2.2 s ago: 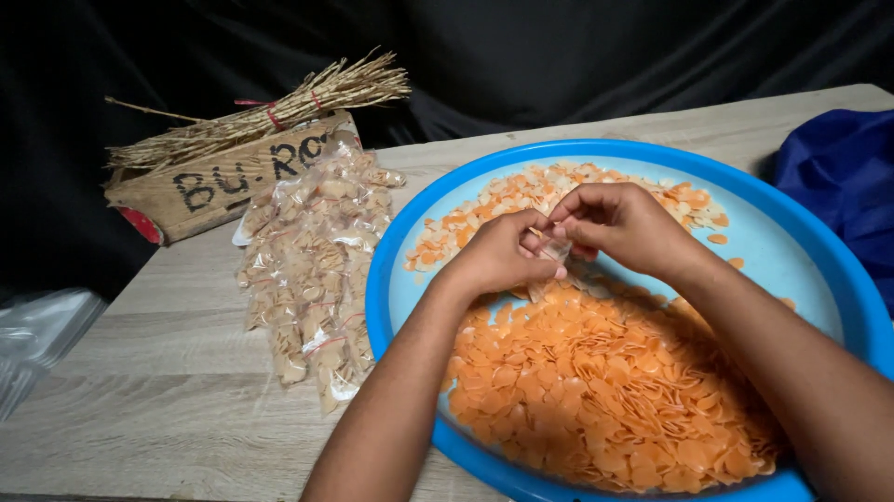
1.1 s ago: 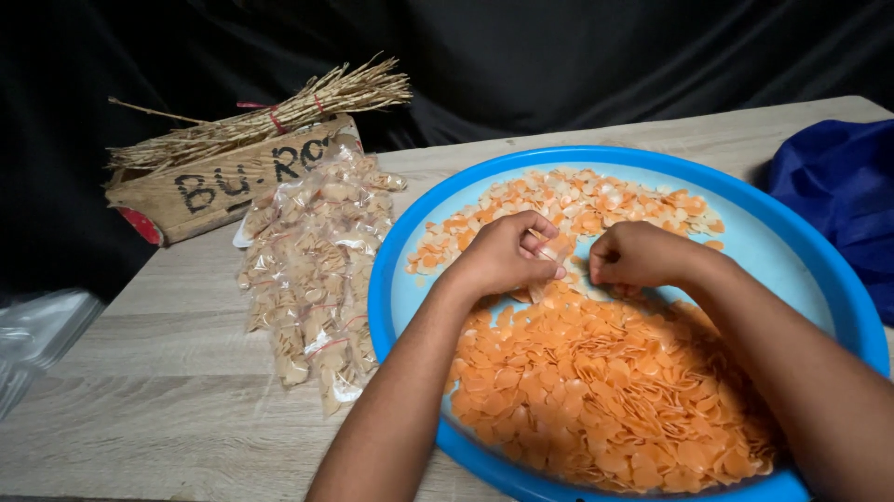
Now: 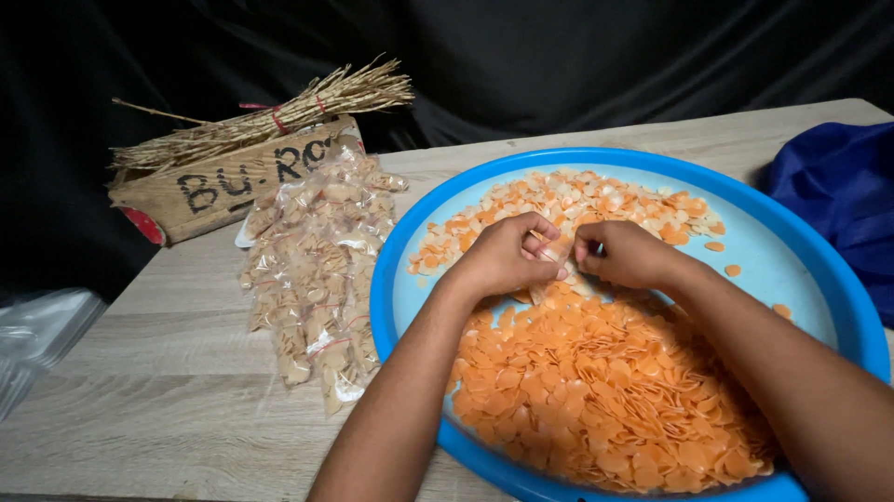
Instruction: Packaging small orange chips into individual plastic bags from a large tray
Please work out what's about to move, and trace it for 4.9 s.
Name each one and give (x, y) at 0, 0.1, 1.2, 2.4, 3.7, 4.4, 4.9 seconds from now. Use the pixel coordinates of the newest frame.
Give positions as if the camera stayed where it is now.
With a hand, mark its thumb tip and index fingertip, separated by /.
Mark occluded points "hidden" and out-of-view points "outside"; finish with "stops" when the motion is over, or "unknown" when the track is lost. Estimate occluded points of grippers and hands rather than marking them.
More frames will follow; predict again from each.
left hand: (555, 273)/(555, 241) (557, 274)/(557, 242) (556, 273)/(554, 242) (559, 276)/(552, 244) (567, 283)/(565, 251) (551, 259)/(541, 227) (558, 262)/(544, 229)
right hand: (583, 262)/(583, 262) (579, 258)/(575, 256) (570, 272)/(579, 283) (566, 286)/(577, 284) (581, 232)/(566, 223) (578, 297)/(588, 294) (582, 263)/(580, 268)

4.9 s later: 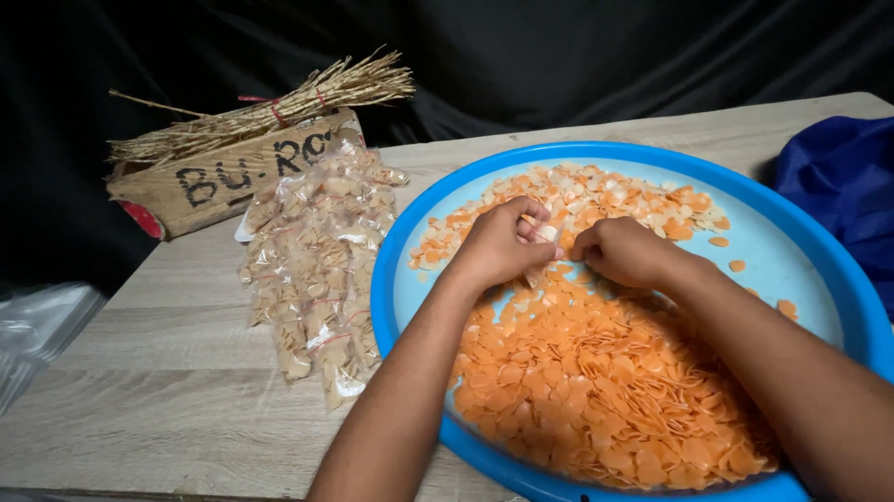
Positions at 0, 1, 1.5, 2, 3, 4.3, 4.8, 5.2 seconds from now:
left hand: (561, 257)/(547, 224) (559, 259)/(547, 228) (557, 261)/(548, 229) (558, 262)/(547, 231) (557, 265)/(550, 232) (559, 268)/(551, 234) (561, 269)/(551, 236) (568, 274)/(557, 239)
right hand: (584, 258)/(582, 263) (596, 281)/(586, 273) (590, 271)/(583, 267) (584, 281)/(582, 273) (606, 300)/(611, 279) (603, 286)/(608, 284) (602, 284)/(603, 282) (611, 268)/(609, 269)

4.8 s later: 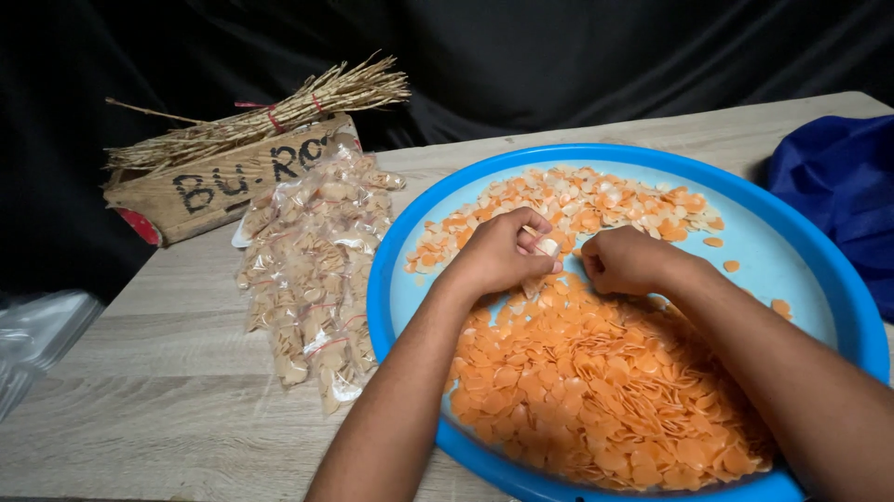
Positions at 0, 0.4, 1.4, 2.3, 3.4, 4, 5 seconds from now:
right hand: (598, 285)/(599, 282) (607, 269)/(604, 270) (559, 234)/(561, 226) (608, 269)/(608, 264) (603, 289)/(613, 287) (635, 283)/(640, 284) (606, 277)/(616, 277)

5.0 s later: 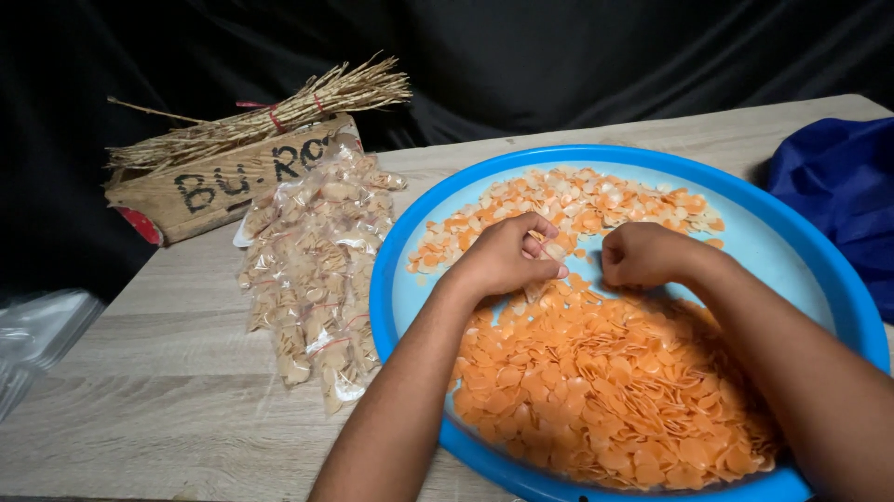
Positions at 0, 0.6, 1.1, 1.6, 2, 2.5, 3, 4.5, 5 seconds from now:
small clear plastic bag of chips: (545, 266) (545, 266) (546, 267) (544, 268) (544, 267) (543, 267) (526, 275) (565, 237) (539, 257)
left hand: (557, 275)/(554, 241) (561, 278)/(555, 243) (561, 280)/(555, 244) (561, 281)/(556, 244) (562, 283)/(556, 246) (560, 282)/(556, 244) (542, 279)/(539, 248) (574, 265)/(567, 244) (554, 271)/(550, 231)
right hand: (607, 277)/(616, 277) (618, 274)/(627, 280) (627, 282)/(624, 274) (605, 278)/(609, 290) (617, 277)/(632, 282) (612, 288)/(618, 284) (584, 288)/(599, 276) (574, 228)/(581, 230) (606, 273)/(610, 270)

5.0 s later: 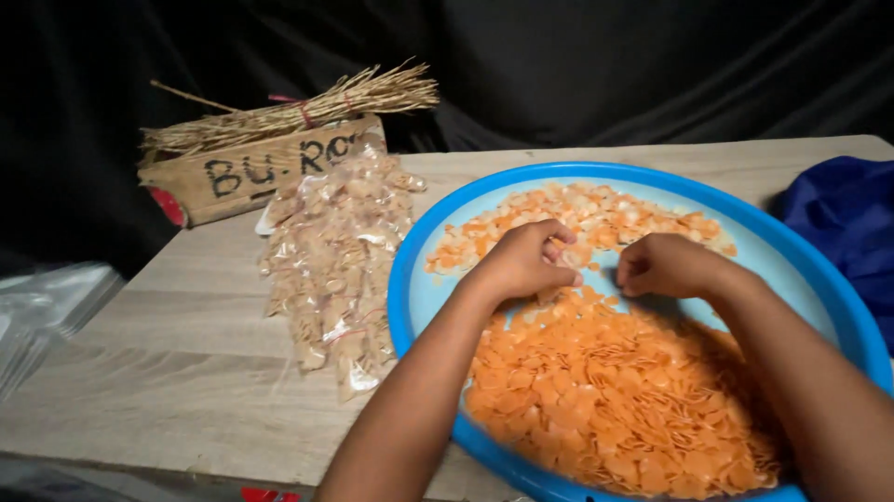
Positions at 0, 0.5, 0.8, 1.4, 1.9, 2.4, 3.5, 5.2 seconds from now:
small clear plastic bag of chips: (560, 271) (551, 249) (532, 231) (535, 235) (548, 241) (564, 256) (562, 272) (586, 265)
left hand: (575, 285)/(573, 246) (575, 264)/(561, 228) (551, 235)/(531, 207) (553, 240)/(535, 211) (565, 251)/(549, 217) (576, 272)/(574, 233) (581, 272)/(577, 230) unknown
right hand: (623, 292)/(626, 290) (608, 281)/(594, 277) (546, 307)/(538, 314) (552, 308)/(558, 309) (571, 295)/(575, 297) (593, 243)/(587, 241) (585, 268)/(567, 253) (599, 236)/(590, 232)

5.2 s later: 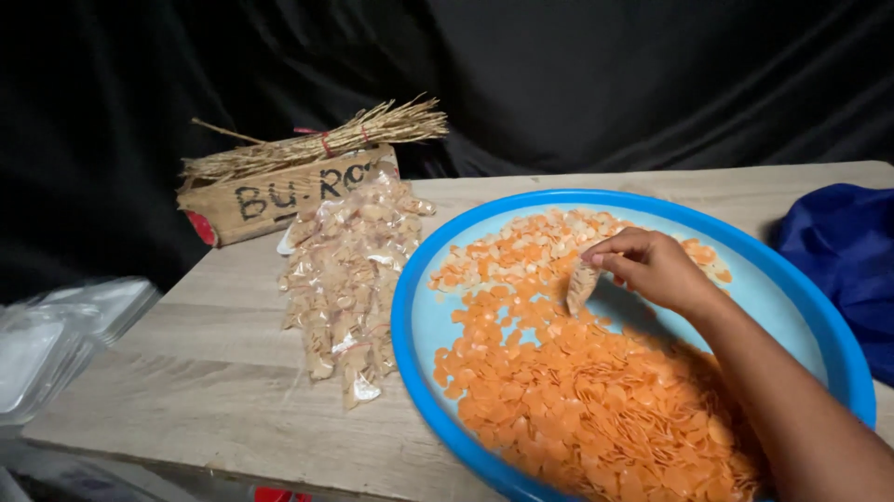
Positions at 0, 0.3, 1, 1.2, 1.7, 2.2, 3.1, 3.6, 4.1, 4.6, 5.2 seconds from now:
small clear plastic bag of chips: (581, 283) (581, 282) (572, 279) (567, 282) (517, 251) (525, 255) (530, 259) stops
right hand: (593, 256)/(585, 252) (592, 260)/(584, 262) (590, 257)/(586, 251) (589, 251)/(582, 239) (596, 275)/(569, 260) (595, 285)/(588, 278) (595, 286)/(597, 290) (597, 297)/(591, 294) (589, 283)/(585, 279) (584, 301)/(586, 299) (606, 315)/(608, 308)

